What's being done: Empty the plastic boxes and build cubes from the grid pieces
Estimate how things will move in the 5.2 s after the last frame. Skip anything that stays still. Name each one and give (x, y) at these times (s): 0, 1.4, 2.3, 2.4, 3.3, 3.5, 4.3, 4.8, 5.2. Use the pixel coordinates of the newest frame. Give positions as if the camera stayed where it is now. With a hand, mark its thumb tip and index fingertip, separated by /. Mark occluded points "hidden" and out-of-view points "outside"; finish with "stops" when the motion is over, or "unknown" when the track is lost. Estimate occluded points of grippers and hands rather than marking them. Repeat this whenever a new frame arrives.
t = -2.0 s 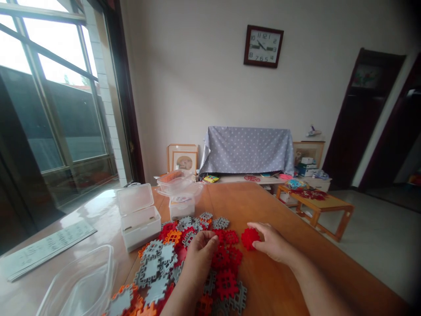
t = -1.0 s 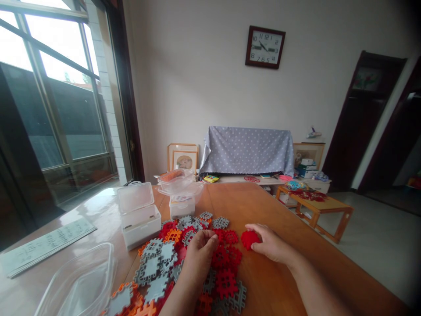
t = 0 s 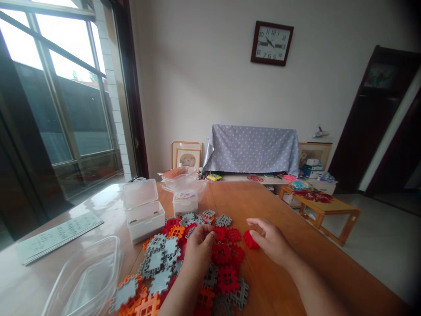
solid red toothed piece: hidden hidden hidden hidden (177, 228) (193, 235) (244, 234) (256, 234) (255, 237)
left hand: (217, 232)/(214, 232) (190, 229)/(192, 224) (181, 229)/(184, 225) (178, 231)/(180, 228) (185, 243)/(187, 242) (196, 233)/(196, 233) (230, 242)/(223, 239) (222, 235)/(216, 238) (221, 234)/(216, 238)
right hand: (253, 232)/(247, 222) (226, 250)/(219, 239) (226, 257)/(219, 248) (226, 257)/(220, 249) (229, 254)/(222, 249) (230, 253)/(223, 246) (246, 240)/(242, 221) (261, 240)/(256, 223) (258, 243)/(253, 226)

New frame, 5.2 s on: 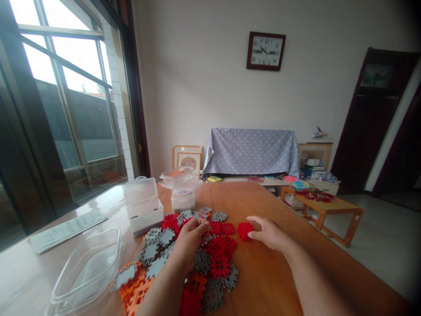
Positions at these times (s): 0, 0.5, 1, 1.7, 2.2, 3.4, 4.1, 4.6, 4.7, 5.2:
gray window grid piece: (228, 276) (228, 276) (228, 280) (224, 268) (224, 268) (224, 268) (224, 250) (207, 252) (201, 245) (201, 245)
left hand: (211, 221)/(207, 227) (209, 226)/(206, 226) (205, 229)/(204, 228) (205, 230)/(206, 228) (208, 228)/(206, 229) (209, 253)/(214, 246) (202, 226)/(202, 222) (198, 220)/(198, 216) (198, 218)/(197, 216) (190, 215)/(187, 214)
right hand: (250, 234)/(246, 219) (247, 225)/(245, 218) (227, 288)/(216, 246) (221, 234)/(218, 235) (224, 227)/(221, 228) (228, 238)/(223, 236) (225, 263)/(221, 247) (223, 250)/(224, 252) (215, 261)/(217, 257) (209, 261)/(204, 252)

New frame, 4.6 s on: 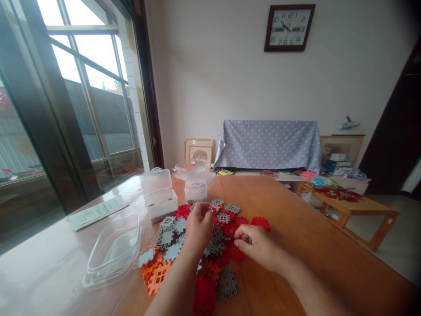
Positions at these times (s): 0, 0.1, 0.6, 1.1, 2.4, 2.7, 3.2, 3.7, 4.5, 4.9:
stack of red plastic pieces: (261, 225) (261, 225) (261, 225) (261, 225) (255, 222) (261, 217) stops
gray window grid piece: (220, 242) (214, 235) stops
left hand: (211, 211)/(211, 208) (211, 210)/(210, 207) (204, 206)/(200, 205) (208, 207)/(206, 208) (210, 207)/(208, 209) (210, 206)/(209, 210) (211, 206)/(209, 210) (211, 206)/(209, 210) (210, 206)/(208, 210) (203, 207)/(202, 207)
right hand: (237, 242)/(237, 244) (229, 252)/(230, 248) (223, 251)/(217, 243) (258, 227)/(256, 202) (262, 236)/(249, 217) (266, 227)/(256, 210) (267, 224)/(259, 203) (270, 222)/(263, 211) (268, 216)/(263, 199) (243, 212)/(237, 205)

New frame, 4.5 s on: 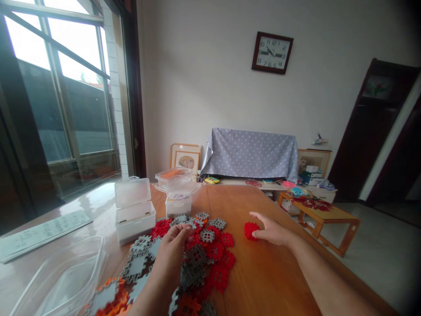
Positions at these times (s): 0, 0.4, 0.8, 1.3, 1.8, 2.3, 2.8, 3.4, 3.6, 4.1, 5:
solid red toothed piece: hidden hidden hidden hidden (196, 233) (200, 223) (204, 229) (213, 226) (246, 217) (252, 225) (252, 228)
left hand: (193, 227)/(191, 230) (186, 227)/(185, 226) (192, 248)/(191, 239) (185, 249)/(189, 244) (186, 252)/(192, 246) (192, 230)/(194, 227) (203, 234)/(198, 238) (208, 232)/(204, 234) (205, 228)/(201, 229) (200, 225)/(198, 228) (196, 224)/(195, 226)
right hand: (255, 233)/(250, 214) (230, 231)/(224, 222) (199, 245)/(196, 235) (205, 229)/(205, 233) (197, 227)/(197, 230) (210, 224)/(206, 226) (211, 243)/(215, 230) (216, 235)/(222, 226) (245, 221)/(253, 221) (252, 226)/(260, 231) (253, 225)/(261, 233)

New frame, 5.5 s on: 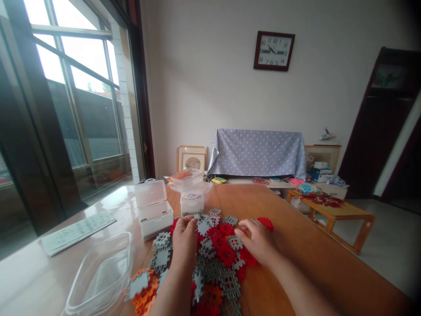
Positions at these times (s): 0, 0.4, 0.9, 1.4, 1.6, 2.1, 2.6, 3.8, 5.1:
red window grid piece: hidden hidden hidden (204, 223) (215, 227) (222, 231) (222, 232) (222, 232) hidden
left hand: (198, 219)/(196, 219) (195, 230)/(197, 228) (200, 244)/(198, 235) (213, 225)/(207, 223) (219, 224)/(216, 225) (213, 220)/(215, 226) (203, 221)/(205, 225) (200, 235)/(204, 231) (188, 221)/(190, 225)
right hand: (238, 230)/(239, 228) (220, 261)/(217, 238) (227, 245)/(223, 234) (228, 242)/(224, 230) (226, 244)/(224, 221) (232, 240)/(229, 223) (233, 243)/(227, 228) (233, 240)/(226, 232) (204, 215)/(211, 219)

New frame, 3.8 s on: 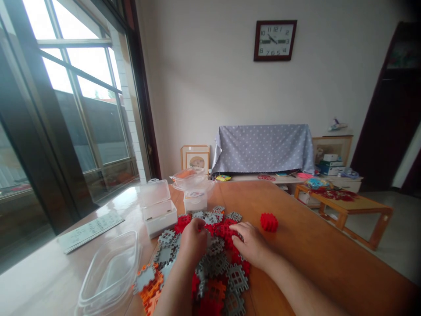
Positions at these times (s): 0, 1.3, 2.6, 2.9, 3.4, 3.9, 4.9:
gray toothed piece: hidden hidden (203, 214) (196, 217) (201, 223) (224, 225) (224, 225)
orange grid piece: hidden hidden hidden hidden (194, 224) (219, 238) (219, 238)
left hand: (202, 233)/(206, 228) (190, 219)/(192, 223) (190, 219)/(194, 224) (189, 220)/(195, 224) (186, 215)/(197, 219) (190, 214)/(194, 216) (219, 250)/(216, 239)
right hand: (235, 237)/(228, 229) (207, 213)/(214, 217) (198, 216)/(205, 218) (196, 220)/(198, 215) (208, 232)/(201, 224) (230, 233)/(229, 229) (245, 231)/(246, 232)

